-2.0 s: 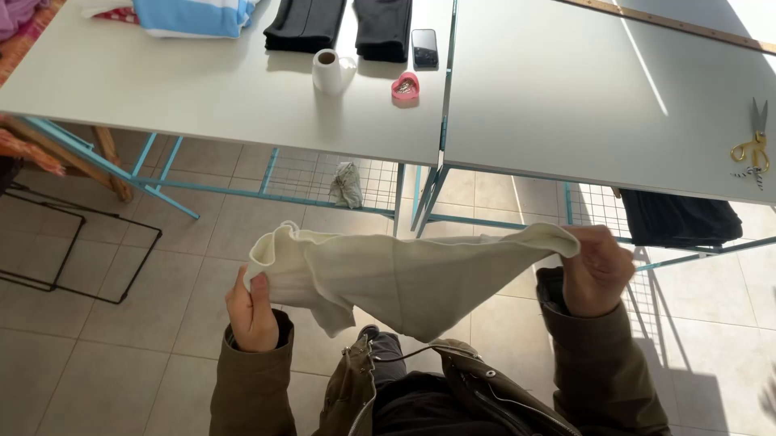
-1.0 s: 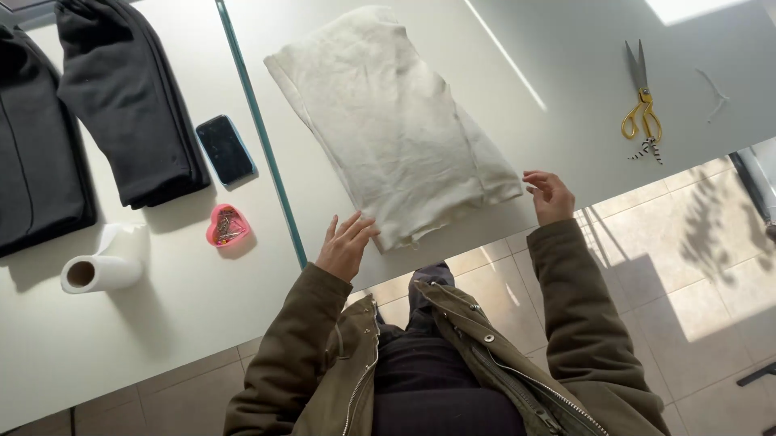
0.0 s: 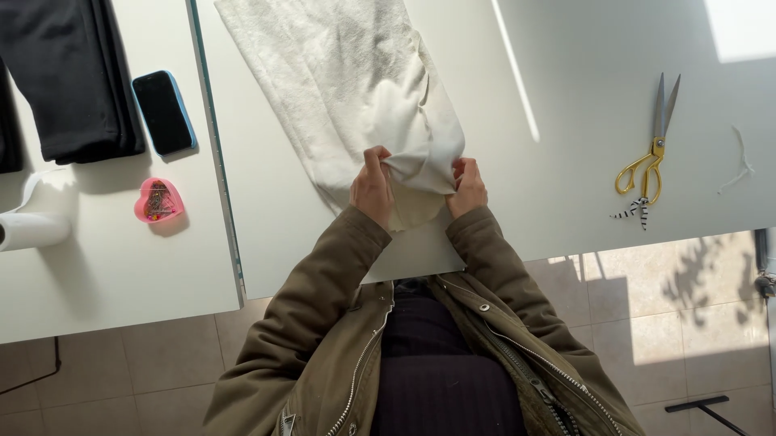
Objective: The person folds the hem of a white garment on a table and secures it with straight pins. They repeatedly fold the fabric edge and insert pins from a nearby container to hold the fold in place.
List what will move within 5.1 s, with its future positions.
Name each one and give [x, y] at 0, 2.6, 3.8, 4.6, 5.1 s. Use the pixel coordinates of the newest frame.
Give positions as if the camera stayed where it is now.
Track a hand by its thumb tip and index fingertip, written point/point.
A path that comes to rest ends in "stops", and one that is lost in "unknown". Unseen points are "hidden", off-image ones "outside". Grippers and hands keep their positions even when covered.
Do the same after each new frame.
white trousers: [352, 97] [480, 28] [391, 179] [402, 195] [373, 179]
left hand: [386, 164]/[384, 157] [354, 234]/[369, 231] [352, 177]/[344, 146] [402, 186]/[407, 177] [351, 175]/[324, 135]

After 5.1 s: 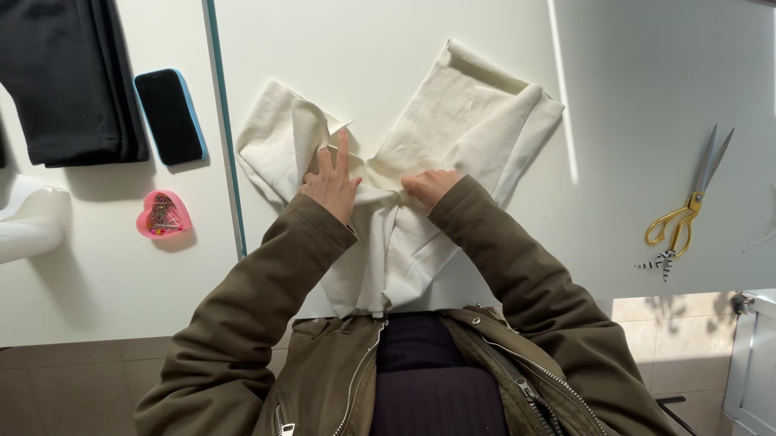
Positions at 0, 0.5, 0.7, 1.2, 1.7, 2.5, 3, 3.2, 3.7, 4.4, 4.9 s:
white trousers: [388, 194] [398, 204] [410, 195] [422, 186] [417, 196] [411, 198] [411, 211] [409, 217] [424, 204] [417, 200] [369, 181]
left hand: [363, 184]/[338, 138] [307, 163]/[335, 125] [310, 161]/[340, 121] [381, 75]/[418, 50] [358, 106]/[374, 101] [319, 136]/[320, 127] [396, 196]/[393, 174] [407, 204]/[397, 189] [417, 212]/[419, 208] [399, 219]/[402, 215] [332, 173]/[333, 171]
right hand: [417, 195]/[413, 193] [436, 224]/[431, 215] [442, 234]/[444, 223] [440, 235]/[414, 221] [441, 239]/[414, 223] [435, 207]/[430, 208] [436, 216]/[432, 210] [427, 228]/[425, 223] [427, 214]/[427, 207] [489, 212]/[511, 205] [503, 153]/[515, 132]

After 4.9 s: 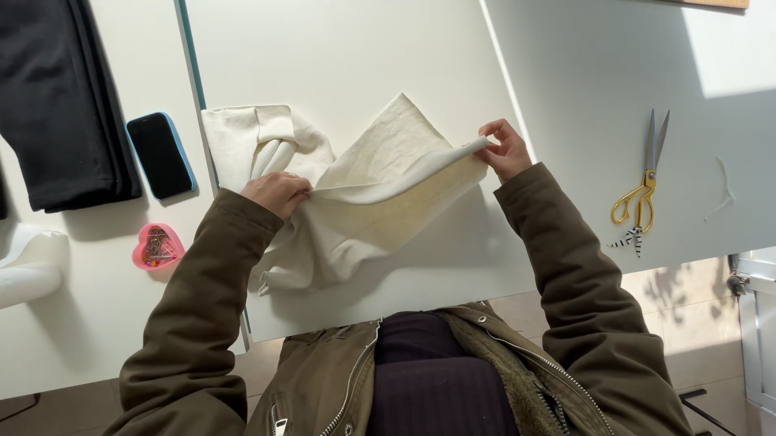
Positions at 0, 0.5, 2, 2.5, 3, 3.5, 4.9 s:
white trousers: [346, 200] [349, 227] [352, 249] [355, 247] [370, 238] [372, 221] [415, 183]
left hand: [310, 196]/[311, 195] [326, 209]/[326, 207] [327, 223]/[326, 220] [342, 224]/[340, 220] [360, 226]/[358, 216] [339, 202]/[352, 192] [346, 263]/[351, 255]
right hand: [467, 159]/[475, 139] [469, 225]/[468, 210] [486, 256]/[490, 249] [503, 252]/[503, 243] [515, 215]/[525, 207] [399, 208]/[400, 201] [431, 284]/[436, 278]

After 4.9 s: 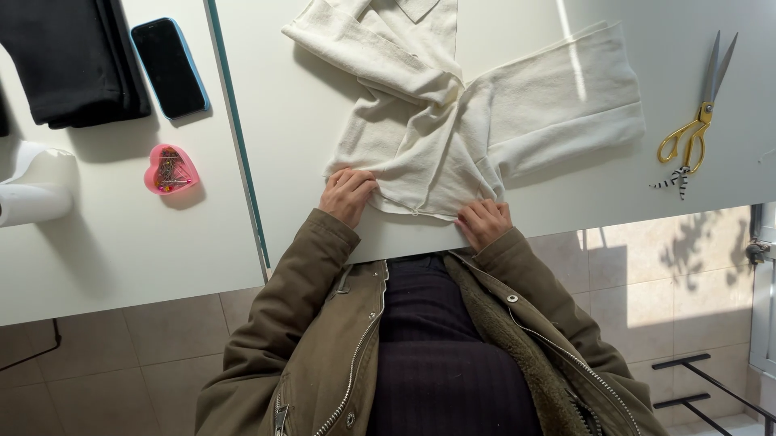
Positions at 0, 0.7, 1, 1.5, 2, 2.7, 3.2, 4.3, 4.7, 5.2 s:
white trousers: [449, 109] [437, 86] [435, 90] [438, 93] [442, 87] outside [436, 17] [436, 69] [435, 75] [437, 77]
left hand: [370, 194]/[375, 185] [391, 176]/[386, 173] [369, 165]/[362, 164] [338, 178]/[341, 169] [328, 174]/[333, 148] outside [347, 121]/[330, 79] [404, 172]/[413, 162] [406, 161]/[402, 156] [382, 156]/[375, 155]
right hand: [457, 221]/[463, 215] [449, 188]/[466, 153] [492, 168]/[502, 152] [517, 201]/[512, 190] [539, 181]/[544, 177] outside [534, 129]/[516, 96] [444, 168]/[435, 156] [435, 159]/[440, 160] [435, 161]/[443, 160]

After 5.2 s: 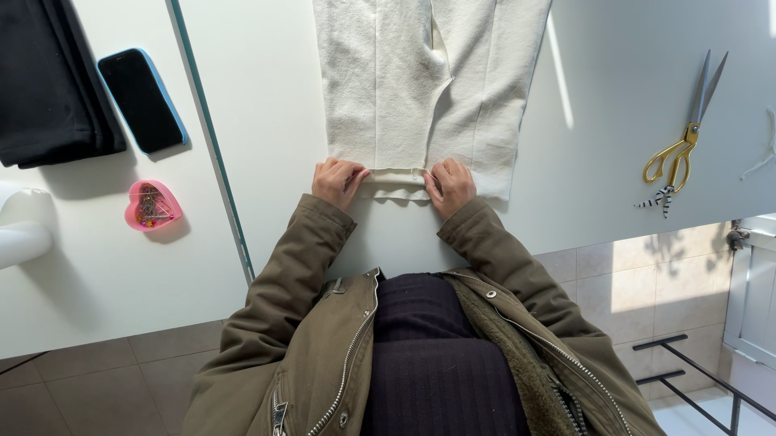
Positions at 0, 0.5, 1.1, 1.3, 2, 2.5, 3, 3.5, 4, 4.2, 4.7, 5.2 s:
left hand: [368, 175]/[361, 173] [371, 174]/[357, 171] [347, 177]/[340, 176] [345, 172]/[339, 171] [404, 203]/[413, 183] [420, 215]/[423, 178] [419, 216]/[423, 179] [421, 218]/[420, 177] [421, 218]/[420, 177] [422, 217]/[421, 177] [422, 217]/[421, 176] [418, 212]/[414, 174]
right hand: [425, 178]/[434, 178] [426, 178]/[435, 177] [428, 177]/[436, 176] [428, 177]/[436, 176] [427, 176]/[436, 175] [430, 176]/[441, 174] [446, 174]/[452, 170] [484, 191]/[485, 182] [483, 177]/[495, 184] [481, 179]/[496, 184] [502, 182]/[507, 178] [502, 182]/[504, 176]

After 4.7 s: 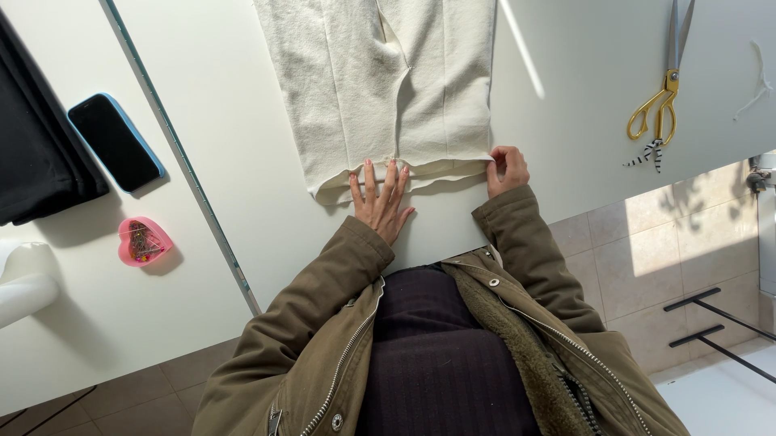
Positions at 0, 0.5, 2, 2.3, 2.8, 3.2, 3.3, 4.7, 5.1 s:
white trousers: [388, 87] [389, 83] [388, 70] [390, 70] [390, 76] [390, 79] [386, 73] [389, 93] [392, 96]
left hand: [415, 210]/[405, 169] [408, 206]/[397, 168] [288, 149]/[311, 142] [288, 152]/[299, 169] [339, 191]/[314, 180] [381, 211]/[379, 177] [376, 199]/[371, 165] [334, 195]/[330, 187] [334, 197]/[330, 193]
right hand: [490, 162]/[493, 157] [490, 162]/[490, 156] [520, 130]/[515, 138] [535, 125]/[519, 147] [489, 162]/[498, 163] [465, 175]/[468, 166] [455, 164]/[457, 154] [411, 193]/[425, 193] [413, 186]/[426, 187]

